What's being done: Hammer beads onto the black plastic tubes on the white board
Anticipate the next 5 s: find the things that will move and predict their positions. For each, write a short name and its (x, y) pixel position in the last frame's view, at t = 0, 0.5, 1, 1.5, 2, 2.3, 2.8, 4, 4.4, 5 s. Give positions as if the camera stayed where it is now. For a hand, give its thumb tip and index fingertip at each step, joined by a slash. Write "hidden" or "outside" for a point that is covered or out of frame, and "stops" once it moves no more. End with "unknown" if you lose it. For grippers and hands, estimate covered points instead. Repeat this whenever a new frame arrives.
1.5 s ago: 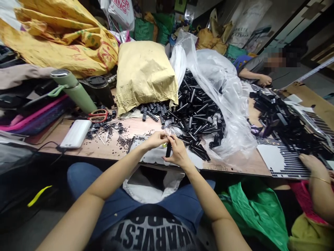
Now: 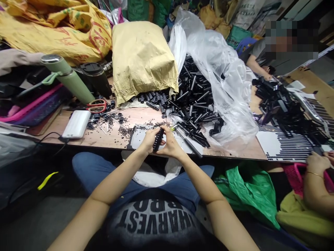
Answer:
small hammer with yellow-green head: (185, 140) (184, 140) (179, 140) (170, 138) (178, 142) (178, 142) (178, 142) (178, 142) (178, 142) (174, 140)
black plastic tube: (159, 139) (163, 138) (163, 139) (165, 145) hidden hidden hidden hidden hidden hidden
black plastic tube: hidden hidden hidden hidden hidden (183, 98) (161, 124) (160, 140) (159, 142) (159, 135)
black bead strip: hidden hidden hidden hidden hidden (155, 115) (153, 127) (157, 140) (156, 142) (157, 135)
left hand: (161, 128)/(163, 131) (159, 142)/(163, 136) (164, 145)/(165, 137) (164, 142)/(166, 139) (160, 111)/(160, 109) (159, 113)/(159, 116) (161, 121)/(157, 125) (159, 128)/(162, 127) (160, 130)/(163, 131) (153, 140)/(159, 134)
right hand: (155, 151)/(160, 126) (181, 141)/(185, 137) (181, 150)/(180, 153) (176, 145)/(176, 149) (181, 116)/(180, 115) (178, 104)/(176, 104) (164, 121)/(160, 119) (157, 154)/(160, 126) (157, 153)/(159, 127) (177, 143)/(179, 141)

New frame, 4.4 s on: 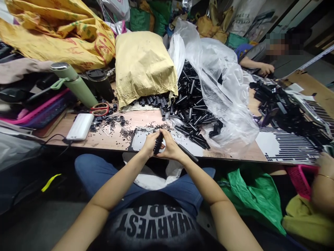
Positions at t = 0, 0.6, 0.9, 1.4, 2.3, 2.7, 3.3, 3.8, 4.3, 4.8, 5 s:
small hammer with yellow-green head: (184, 149) (174, 141) (183, 137) (156, 145) (174, 132) (181, 131) (183, 153) stops
black plastic tube: hidden hidden hidden hidden hidden hidden (191, 111) (161, 136) (161, 142) (156, 144) (155, 144)
black bead strip: hidden hidden hidden hidden hidden (145, 109) (151, 130) (151, 134) (154, 141) (154, 145) (154, 145)
left hand: (160, 132)/(163, 132) (153, 141)/(159, 136) (158, 141)/(163, 137) (166, 149)/(167, 139) (146, 98)/(144, 96) (146, 113)/(145, 104) (156, 134)/(154, 130) (163, 135)/(157, 135) (156, 130)/(159, 127) (158, 133)/(160, 133) (157, 134)/(160, 134)
right hand: (157, 154)/(159, 128) (177, 145)/(179, 142) (183, 144)/(182, 147) (164, 151)/(165, 155) (177, 142)/(178, 144) (181, 134)/(182, 133) (192, 113)/(193, 109) (162, 139)/(159, 130) (156, 158)/(162, 127) (153, 157)/(157, 130) (153, 155)/(157, 130)

